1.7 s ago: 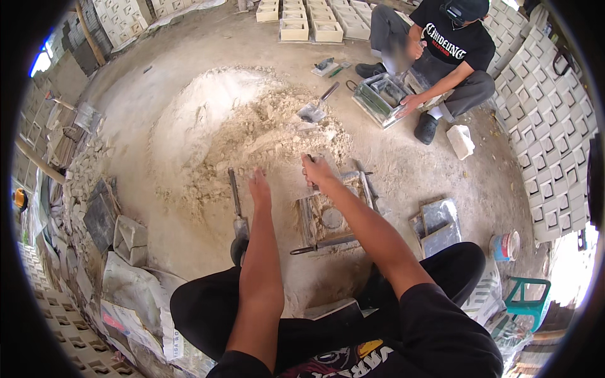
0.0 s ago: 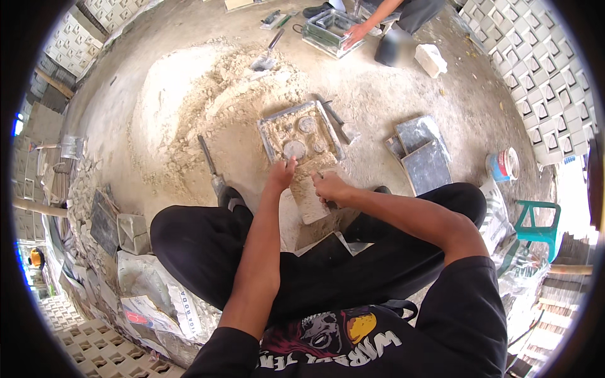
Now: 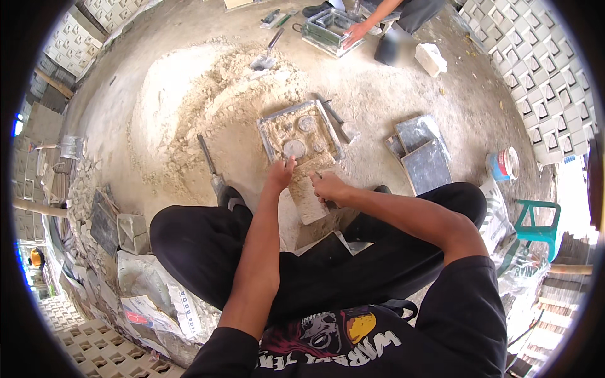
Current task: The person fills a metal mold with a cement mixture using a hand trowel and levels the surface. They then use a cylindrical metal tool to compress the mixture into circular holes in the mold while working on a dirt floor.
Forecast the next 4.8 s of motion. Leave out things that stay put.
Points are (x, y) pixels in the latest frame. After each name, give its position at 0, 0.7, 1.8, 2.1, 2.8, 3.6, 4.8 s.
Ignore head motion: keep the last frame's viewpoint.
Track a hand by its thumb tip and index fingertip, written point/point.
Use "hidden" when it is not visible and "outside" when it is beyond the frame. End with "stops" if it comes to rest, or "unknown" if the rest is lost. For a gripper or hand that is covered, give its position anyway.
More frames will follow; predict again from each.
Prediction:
square hand trowel with black handle: (315, 196) (315, 194) (327, 138) (334, 115) (301, 119) (247, 113) (340, 119)
left hand: (293, 156)/(294, 165) (290, 155)/(291, 164) (283, 161)/(273, 151) (302, 172)/(292, 154) (272, 147)/(260, 136) (202, 135)/(206, 138) (280, 128)/(285, 139)
right hand: (309, 173)/(316, 188) (309, 172)/(316, 188) (325, 119)/(332, 136) (331, 98)/(334, 114) (299, 105)/(305, 118) (242, 102)/(246, 114) (335, 129)/(345, 123)

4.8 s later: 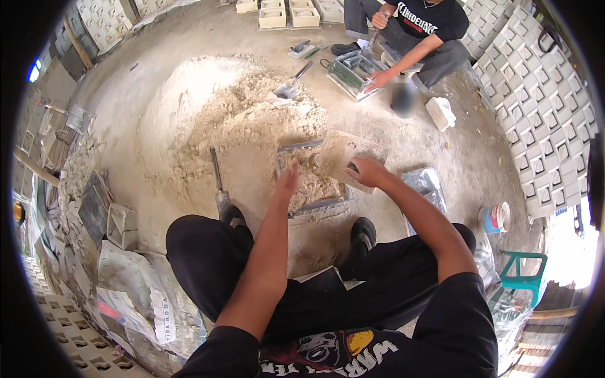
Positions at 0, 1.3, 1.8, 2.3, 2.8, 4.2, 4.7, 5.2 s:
square hand trowel with black handle: (352, 161) (394, 143) (411, 141) (410, 138) (410, 144) (407, 147) (399, 159) (401, 165)
left hand: (294, 160)/(294, 170) (313, 177)/(306, 158) (341, 172)/(335, 156) (341, 192)/(332, 173) (315, 183)/(313, 164) (338, 177)/(332, 159) (338, 208)/(338, 186) (345, 206)/(343, 183)
right hand: (347, 170)/(356, 165) (389, 137)/(395, 144) (408, 134)/(415, 144) (407, 131)/(412, 140) (407, 139)/(413, 147) (404, 137)/(411, 146) (394, 149)/(403, 157) (395, 158)/(403, 164)

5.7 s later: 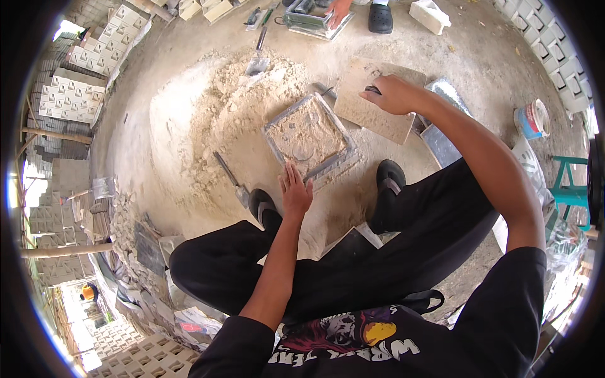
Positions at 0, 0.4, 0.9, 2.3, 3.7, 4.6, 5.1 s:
square hand trowel with black handle: (378, 99) (375, 103) (390, 102) (366, 99) (352, 91) (230, 141) (248, 141)
left hand: (312, 180)/(292, 165) (347, 175)/(327, 157) (359, 160)/(346, 138) (309, 171)/(295, 154) (294, 134)/(277, 123) (199, 163)/(199, 165) (239, 173)/(236, 177)
right hand: (363, 95)/(381, 96) (359, 101)/(378, 100) (376, 96)/(392, 97) (347, 98)/(364, 95) (335, 91)/(352, 88) (225, 142)/(228, 147) (249, 144)/(250, 133)

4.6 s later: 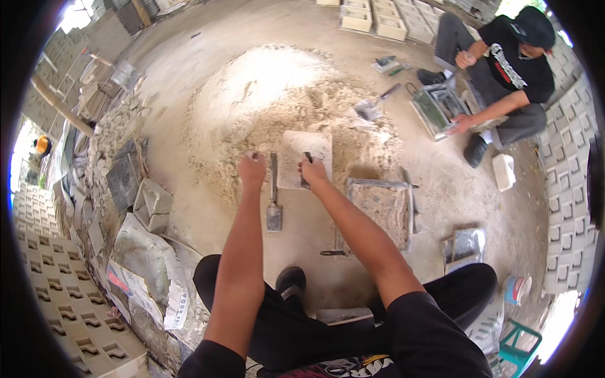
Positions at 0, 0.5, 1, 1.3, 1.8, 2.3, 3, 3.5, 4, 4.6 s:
square hand trowel with black handle: (306, 160) (318, 170) (325, 172) stops
metal tamping rod with flat head: (274, 193) (279, 191) (276, 197) (280, 181) (448, 205) (447, 224) (443, 230) (452, 237) (446, 235) (443, 227)
left hand: (261, 153)/(256, 154) (282, 189)/(274, 188) (276, 197)/(271, 195) (280, 182)/(278, 175) (416, 199)/(416, 182) (379, 203)/(377, 186) (375, 224)/(373, 209) (370, 223)/(368, 209) (374, 223)/(371, 208) (356, 221)/(355, 206)
right hand: (302, 157)/(300, 163) (318, 175)/(325, 166) (325, 186)/(328, 176) (323, 163)/(327, 163) (481, 140)/(463, 167) (458, 171)/(446, 196) (446, 200)/(436, 221) (455, 206)/(443, 228) (446, 209)/(437, 229) (440, 195)/(432, 210)

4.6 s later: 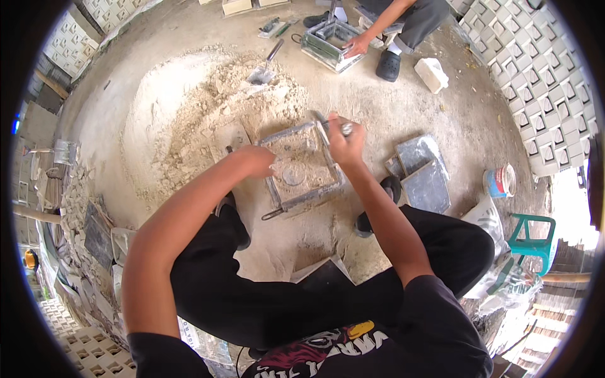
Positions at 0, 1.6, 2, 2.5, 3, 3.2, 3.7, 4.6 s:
metal tamping rod with flat head: (340, 141) (331, 135) (320, 138) (344, 132) (350, 143) (347, 147) (350, 153) (341, 126)
left hand: (270, 175)/(267, 163) (279, 180)/(261, 169) (262, 167)/(257, 170) (238, 134)/(231, 131) (256, 161)/(251, 151) (252, 143)/(244, 130) (273, 156)/(257, 146) (266, 176)/(264, 179)
right hand: (327, 113)/(329, 131) (320, 106)/(322, 124) (297, 114)/(305, 127) (331, 104)/(341, 125) (335, 124)/(338, 139) (336, 129)/(338, 144) (339, 139)/(344, 156) (337, 104)/(334, 121)

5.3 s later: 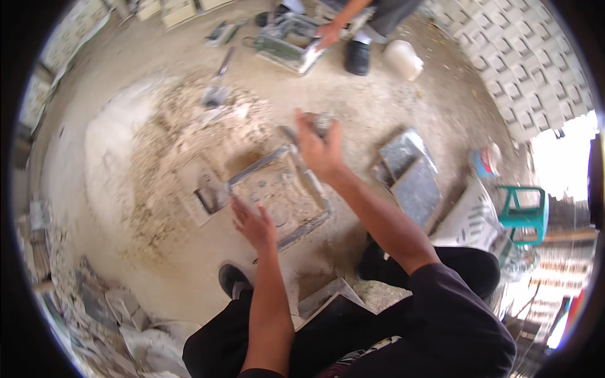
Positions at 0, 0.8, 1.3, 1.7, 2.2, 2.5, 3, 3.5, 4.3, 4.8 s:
metal tamping rod with flat head: (315, 142) (301, 141) (295, 131) (294, 152) (316, 171) (310, 174) (315, 179) (312, 186) (306, 188) (299, 197)
right hand: (298, 115)/(299, 138) (288, 119)/(298, 142) (277, 111)/(288, 134) (279, 132)/(290, 152) (303, 146)/(314, 170) (301, 152)/(312, 175) (301, 167)/(313, 183) (294, 177)/(314, 190) (290, 182)/(310, 192) (285, 181)/(303, 197)

